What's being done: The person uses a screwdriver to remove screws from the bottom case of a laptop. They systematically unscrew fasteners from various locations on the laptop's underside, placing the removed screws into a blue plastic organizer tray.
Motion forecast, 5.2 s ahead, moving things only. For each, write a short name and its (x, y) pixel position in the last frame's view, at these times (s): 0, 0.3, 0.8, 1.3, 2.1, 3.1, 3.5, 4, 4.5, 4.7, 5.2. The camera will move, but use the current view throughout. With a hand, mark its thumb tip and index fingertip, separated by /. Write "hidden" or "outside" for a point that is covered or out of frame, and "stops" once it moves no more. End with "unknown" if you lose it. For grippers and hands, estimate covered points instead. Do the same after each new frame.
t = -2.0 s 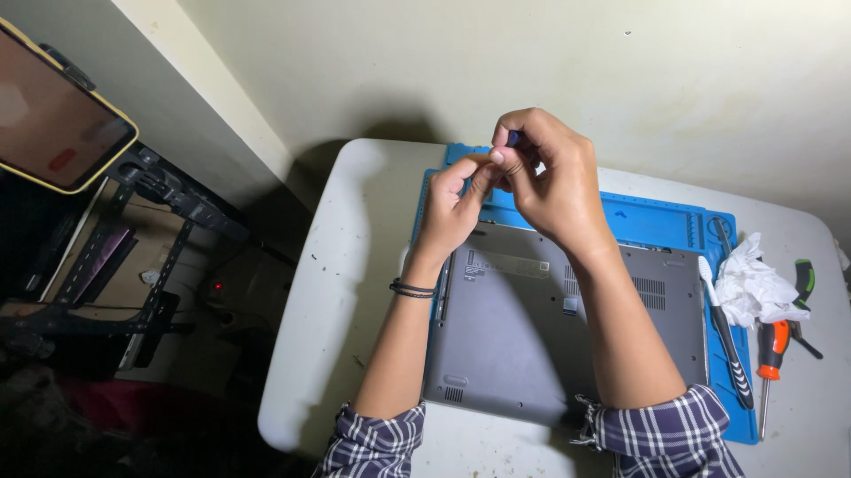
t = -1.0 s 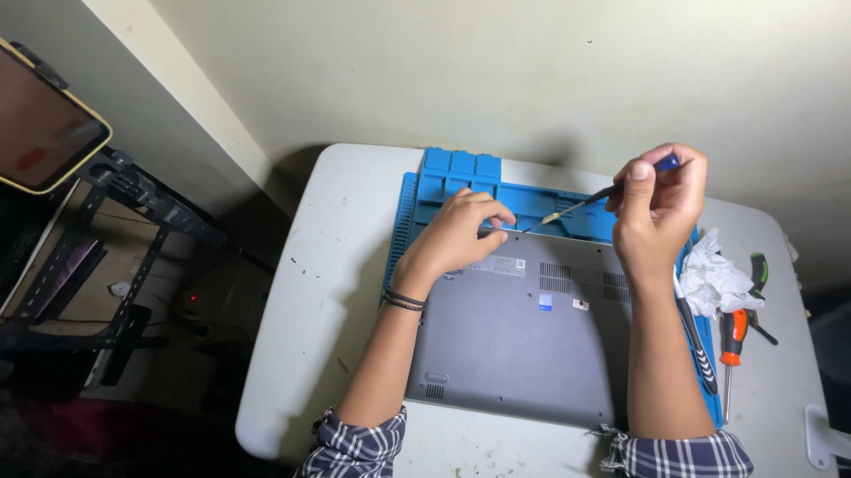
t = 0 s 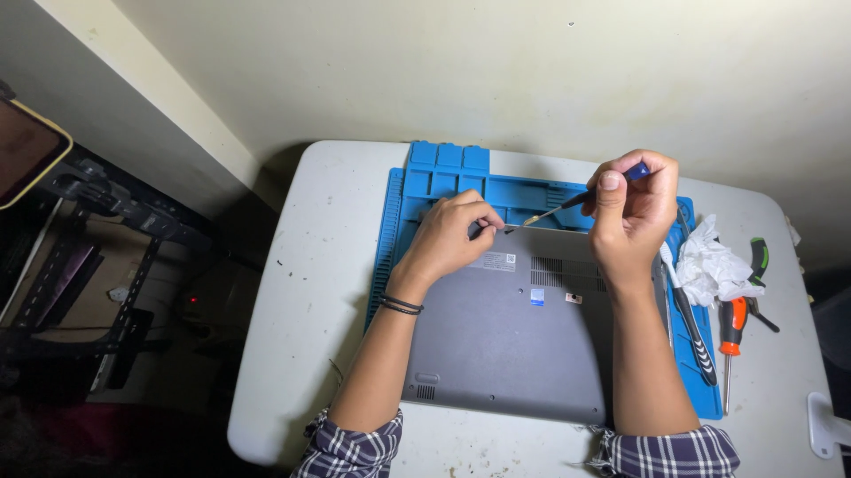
blue-handled precision screwdriver: (581, 198) (564, 199) (557, 193) (557, 196) (568, 192) (566, 196) stops
right hand: (612, 168)/(617, 166) (587, 174)/(594, 161) (585, 175)/(581, 141) (591, 177)/(587, 140) (600, 167)/(598, 138) (588, 171)/(593, 150) (580, 175)/(581, 149) (579, 172)/(586, 165) (574, 179)/(586, 174) (576, 180)/(578, 166) (584, 173)/(586, 162)

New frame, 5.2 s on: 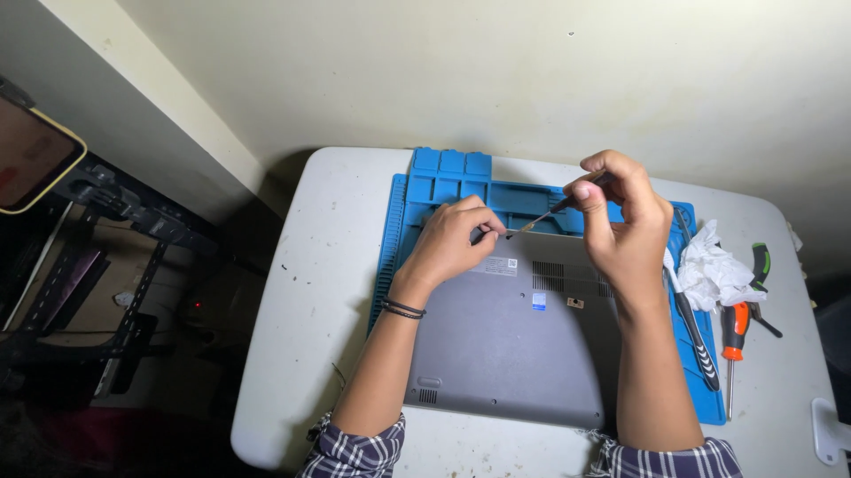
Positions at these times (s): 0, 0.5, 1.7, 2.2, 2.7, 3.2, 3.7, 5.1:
blue-handled precision screwdriver: (562, 203) (556, 209) (545, 210) (640, 200) (671, 205) (682, 210) (675, 211) (669, 211)
left hand: (493, 236)/(499, 236) (525, 232)/(531, 218) (543, 213)/(552, 206) (519, 236)/(525, 221) (493, 245)/(503, 232) (494, 246)/(504, 232) (559, 303)/(567, 259) (559, 308)/(564, 260)
right hand: (585, 178)/(587, 167) (569, 188)/(576, 188) (561, 192)/(562, 196) (670, 170)/(675, 179) (705, 167)/(715, 179) (718, 176)/(721, 182) (710, 182)/(708, 187) (701, 184)/(693, 163)

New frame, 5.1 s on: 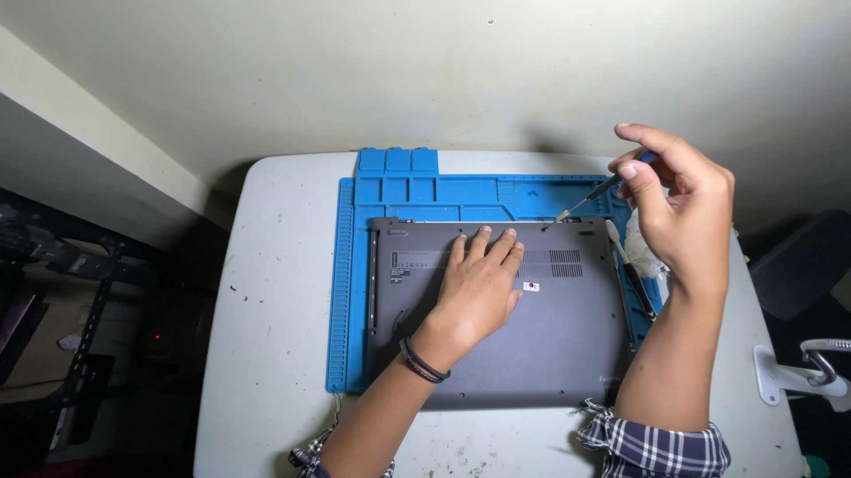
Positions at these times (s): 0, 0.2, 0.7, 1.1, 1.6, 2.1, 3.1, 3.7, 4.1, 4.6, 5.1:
blue-handled precision screwdriver: (602, 187) (600, 186) (601, 187) (600, 187) (595, 190) (600, 189) (595, 192) (593, 185) (589, 192) (643, 177) (658, 180)
right hand: (628, 158)/(619, 139) (620, 152)/(615, 140) (633, 152)/(617, 129) (632, 152)/(623, 118) (614, 159)/(613, 150) (622, 155)/(615, 156) (614, 172)/(604, 159) (601, 157)/(608, 162) (600, 172)/(602, 178) (665, 146)/(669, 155) (688, 148)/(689, 156)

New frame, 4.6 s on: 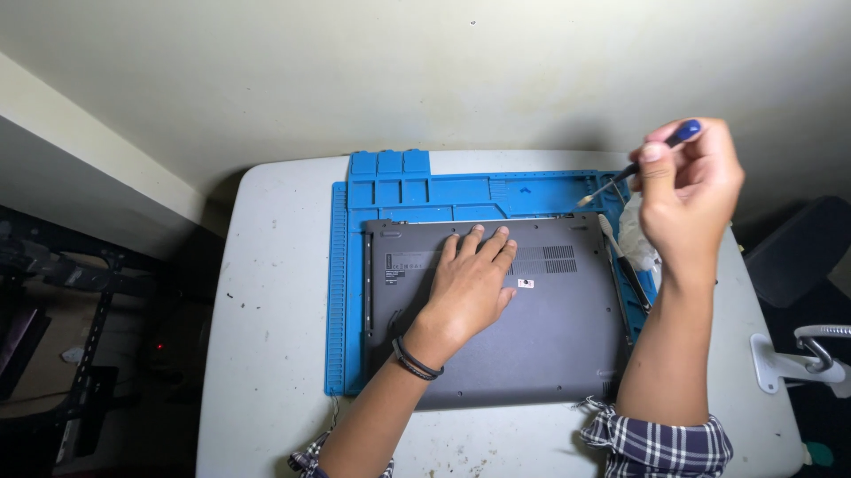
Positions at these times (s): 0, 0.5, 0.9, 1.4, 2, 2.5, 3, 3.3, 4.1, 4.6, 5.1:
blue-handled precision screwdriver: (630, 170) (646, 172) (640, 174) (638, 173) (639, 173) (636, 175) (638, 174) (642, 175) (644, 173) (679, 222) (668, 222)
right hand: (651, 138)/(655, 147) (674, 140)/(675, 148) (662, 144)/(663, 151) (645, 144)/(672, 125) (667, 142)/(663, 115) (663, 146)/(652, 129) (661, 148)/(660, 138) (662, 142)/(670, 149) (675, 141)/(668, 155) (716, 189)/(708, 201) (698, 197)/(691, 206)

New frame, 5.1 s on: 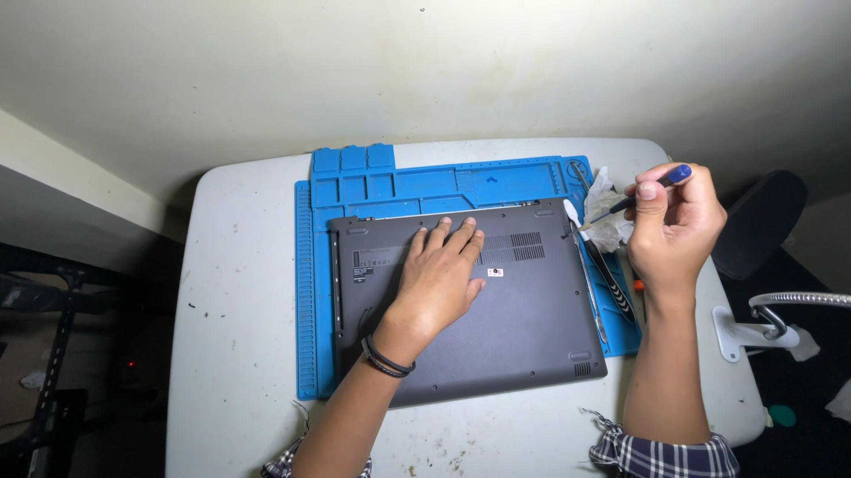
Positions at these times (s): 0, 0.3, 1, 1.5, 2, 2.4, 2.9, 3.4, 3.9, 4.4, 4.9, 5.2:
blue-handled precision screwdriver: (625, 203) (618, 211) (619, 200) (609, 193) (618, 193) (616, 195) (616, 191) (623, 199) (606, 196) (646, 253) (632, 259) (629, 269)
right hand: (651, 176)/(645, 186) (642, 189)/(631, 195) (647, 175)/(647, 150) (626, 158)/(627, 149) (633, 159)/(646, 169) (633, 157)/(639, 162) (640, 167)/(639, 147) (638, 170)/(653, 171) (618, 166)/(623, 181) (671, 220)/(670, 231) (652, 232)/(650, 241) (645, 252)/(638, 256)

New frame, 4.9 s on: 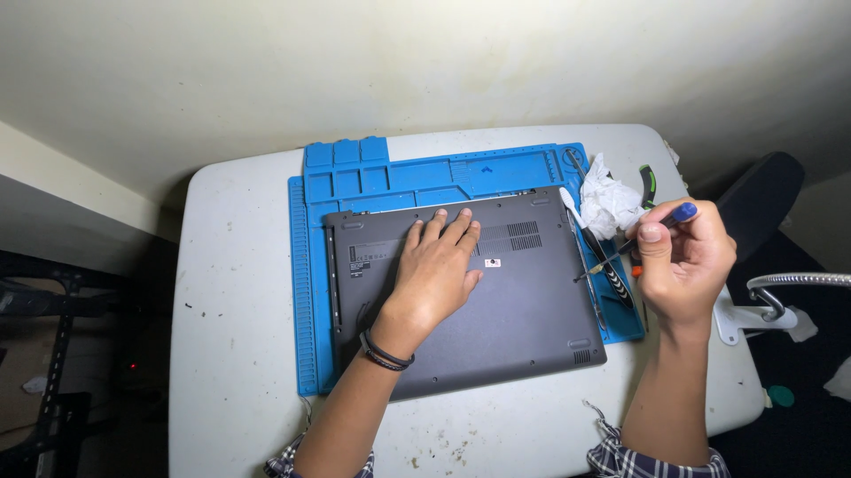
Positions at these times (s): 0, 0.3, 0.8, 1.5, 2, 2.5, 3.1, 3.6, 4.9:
right hand: (650, 216)/(648, 225) (643, 237)/(637, 241) (641, 245)/(628, 249) (646, 213)/(667, 199) (660, 219)/(661, 200) (668, 219)/(665, 188) (647, 211)/(662, 195) (653, 210)/(669, 200) (639, 220)/(652, 190)

